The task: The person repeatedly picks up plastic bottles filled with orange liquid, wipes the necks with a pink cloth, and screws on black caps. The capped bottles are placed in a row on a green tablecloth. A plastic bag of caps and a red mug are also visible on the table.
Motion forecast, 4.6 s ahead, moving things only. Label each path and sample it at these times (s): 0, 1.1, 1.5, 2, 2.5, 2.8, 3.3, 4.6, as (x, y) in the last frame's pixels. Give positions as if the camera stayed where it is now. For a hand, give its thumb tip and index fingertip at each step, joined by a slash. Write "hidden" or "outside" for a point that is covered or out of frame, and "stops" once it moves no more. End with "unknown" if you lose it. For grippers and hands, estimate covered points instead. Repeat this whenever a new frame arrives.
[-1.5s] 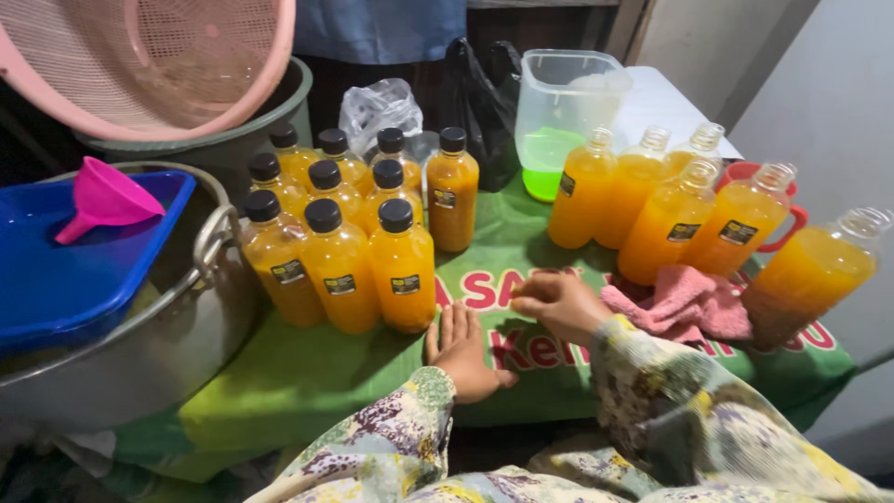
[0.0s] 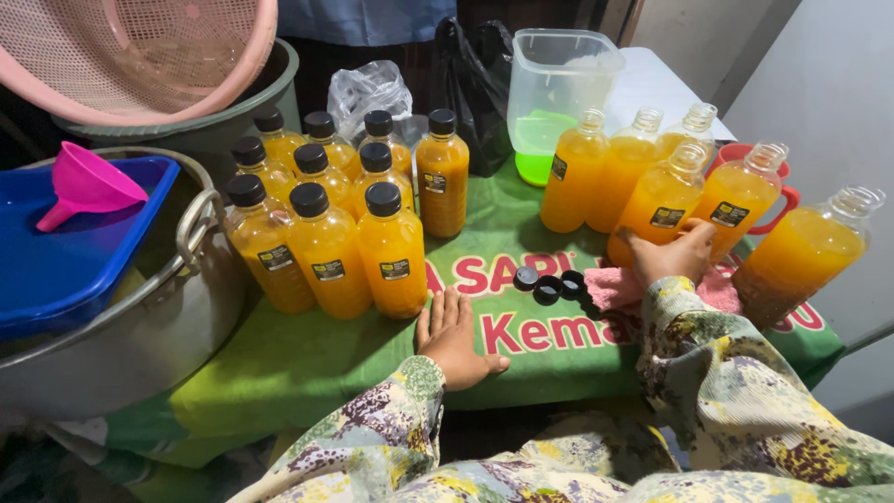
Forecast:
bottle of orange drink: (658, 207) (531, 269) (494, 278) (490, 271) stops
black bottle cap: (548, 291) hidden hidden (544, 291) (532, 342) (529, 353) (552, 316) (568, 329)
pink cloth: (657, 289) (657, 289) (657, 289) (657, 289) (657, 289) (657, 289) (642, 287) (652, 316)
right hand: (624, 229)/(686, 225) (504, 303)/(523, 268) (478, 314)/(505, 279) (544, 306)/(548, 285) (542, 361)/(543, 349) (552, 326)/(557, 302) (649, 243)/(654, 241) (576, 347)/(580, 336)

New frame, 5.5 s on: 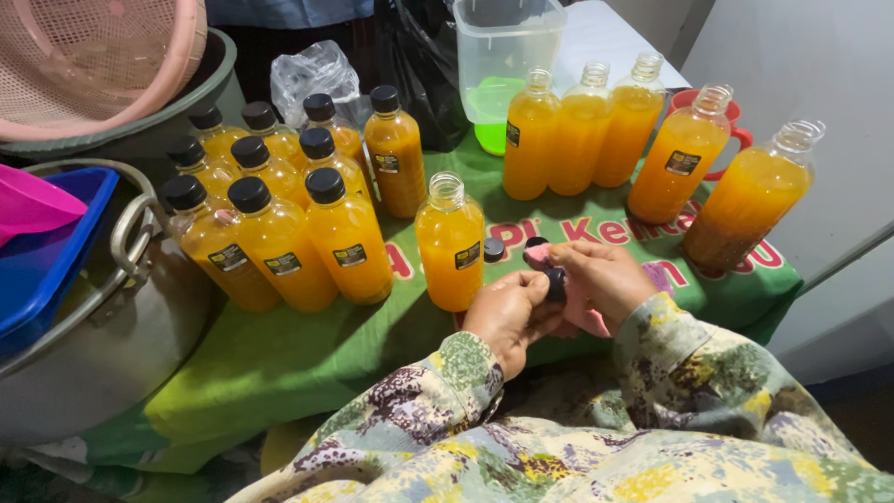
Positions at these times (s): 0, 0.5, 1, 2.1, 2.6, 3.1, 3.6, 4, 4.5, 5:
black bottle cap: (555, 285) (550, 272) (546, 258) (474, 166) (445, 180) (443, 186) stops
pink cloth: (594, 291) (619, 286) (594, 221) (588, 239) stops
left hand: (542, 279)/(550, 281) (524, 263)/(533, 250) (523, 253)/(534, 250) (463, 226)/(399, 180) (463, 235)/(417, 158) (466, 236)/(422, 167) (464, 238)/(428, 173) (458, 237)/(420, 170) (468, 234)/(415, 173) (464, 241)/(412, 179)
right hand: (557, 252)/(538, 257) (535, 276)/(524, 244) (620, 205)/(599, 173) (482, 182)/(472, 149) (456, 199)/(437, 168) (458, 204)/(441, 174) (436, 207)/(459, 181) (466, 203)/(443, 177) (451, 202)/(457, 134) (453, 209)/(460, 158)

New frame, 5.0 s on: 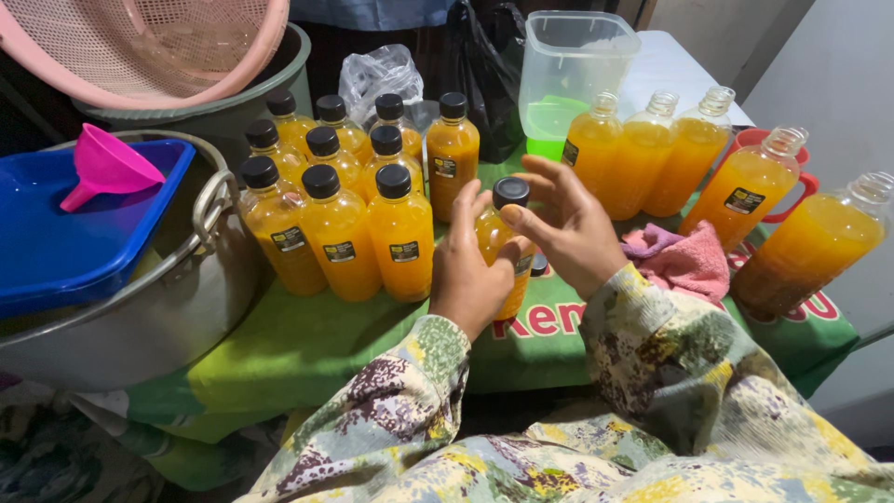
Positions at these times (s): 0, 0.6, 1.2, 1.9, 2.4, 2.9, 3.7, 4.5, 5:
bottle of orange drink: (506, 251) (498, 246) (469, 206) (456, 197) stops
bottle of orange drink: (745, 191) (745, 191) (745, 191) (745, 191) (745, 191) (752, 186) (679, 193) (613, 142) (516, 251)
black bottle cap: (510, 193) (506, 185) (471, 145) (457, 138) stops
left hand: (518, 246)/(475, 179) (502, 329)/(452, 274) (507, 327)/(463, 279) (502, 342)/(461, 282) (505, 337)/(461, 280) (503, 336)/(460, 280) (505, 336)/(461, 279) (500, 336)/(458, 279) (508, 348)/(452, 268)
right hand: (512, 212)/(523, 164) (505, 294)/(517, 261) (471, 252)/(495, 231) (462, 262)/(481, 226) (675, 243)/(747, 227) (684, 215)/(753, 232) (640, 227)/(681, 223) (580, 196)/(599, 190) (506, 300)/(519, 277)

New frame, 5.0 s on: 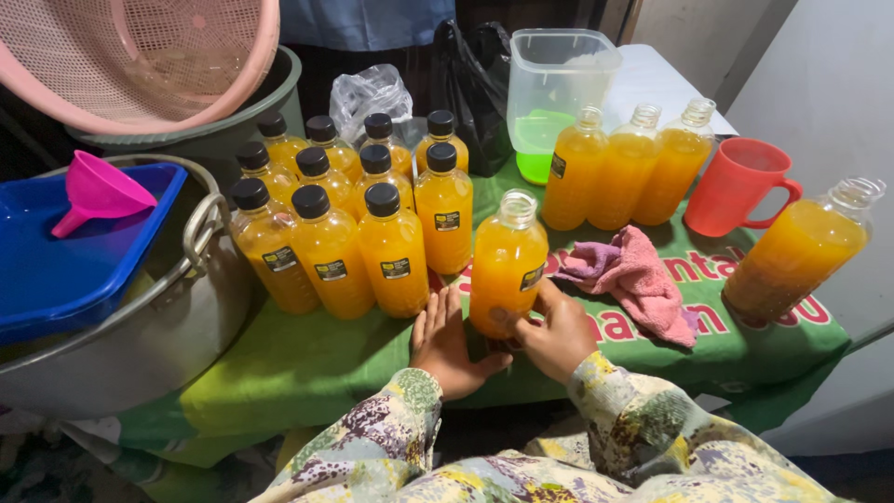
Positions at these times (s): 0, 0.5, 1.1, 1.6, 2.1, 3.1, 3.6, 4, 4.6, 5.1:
black bottle cap: hidden hidden hidden (560, 320) (579, 331) (611, 297) (628, 279) (622, 277) (614, 273) (606, 269)
pink cloth: (631, 279) (631, 279) (631, 279) (631, 279) (647, 275) (662, 274) (680, 250) (685, 279) (663, 265) (642, 240)
left hand: (506, 362)/(448, 284) (504, 346)/(472, 298) (510, 339)/(470, 298) (541, 308)/(557, 325) (574, 323)/(571, 317) (610, 282)/(606, 285) (608, 266)/(607, 264) (605, 279)/(628, 276) (626, 253)/(638, 250) (588, 251)/(609, 247)
right hand: (502, 314)/(513, 290) (500, 327)/(505, 289) (547, 295)/(530, 279) (562, 329)/(567, 310) (651, 315)/(663, 296) (626, 297)/(605, 273) (688, 252)/(661, 246) (633, 280)/(626, 273) (626, 281)/(621, 257) (617, 220)/(618, 216)

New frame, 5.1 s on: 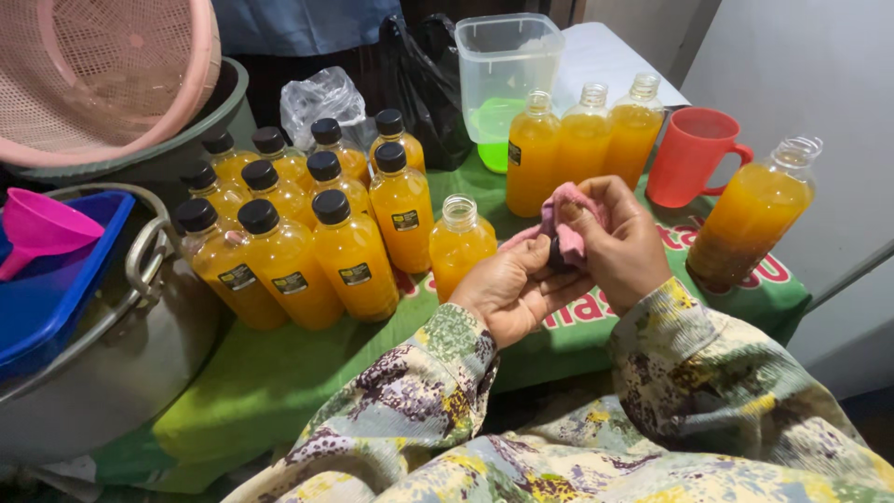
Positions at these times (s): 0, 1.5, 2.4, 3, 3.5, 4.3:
bottle of orange drink: (461, 254) (468, 253) (472, 261) (470, 258) (469, 257) (427, 245)
black bottle cap: (556, 253) (467, 195) (470, 205) (470, 201) (471, 202) (418, 188)
pink cloth: (573, 224) (548, 252) stops
left hand: (546, 234)/(567, 228) (476, 254)/(435, 176) (478, 254)/(442, 185) (481, 259)/(414, 184) (471, 311)/(407, 256) (446, 335)/(402, 288)
right hand: (569, 201)/(570, 196) (471, 219)/(454, 183) (452, 229)/(469, 194) (456, 229)/(466, 185) (475, 275)/(475, 226) (427, 295)/(453, 264)

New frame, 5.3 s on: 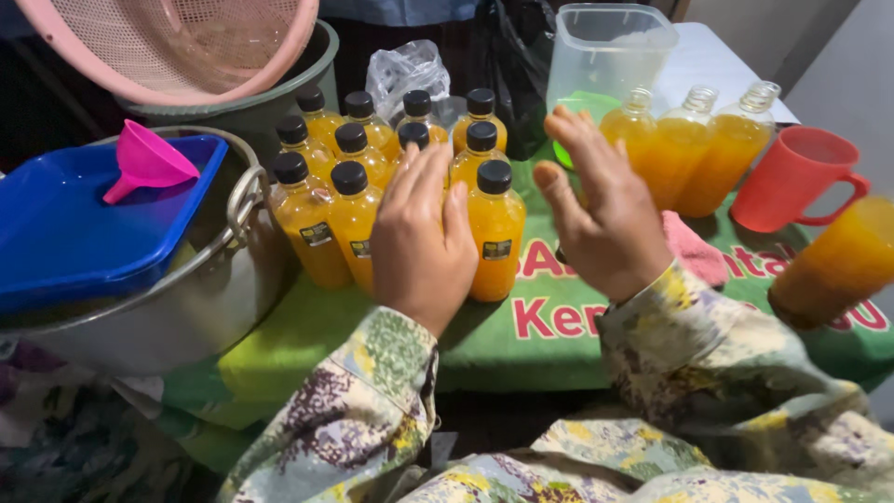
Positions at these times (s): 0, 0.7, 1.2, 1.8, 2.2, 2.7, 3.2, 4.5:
clear plastic bag of caps: (408, 77) (408, 77) (366, 16) (383, 71) (385, 71) outside outside (580, 225)
left hand: (458, 188)/(445, 148) outside (357, 18)/(357, 21) (372, 80)/(362, 88) (359, 82)/(361, 83) outside outside (558, 246)/(544, 203)
right hand: (540, 170)/(549, 119) outside (387, 5)/(389, 8) (396, 62)/(416, 78) (409, 68)/(406, 62) (436, 7)/outside outside (635, 236)/(619, 211)

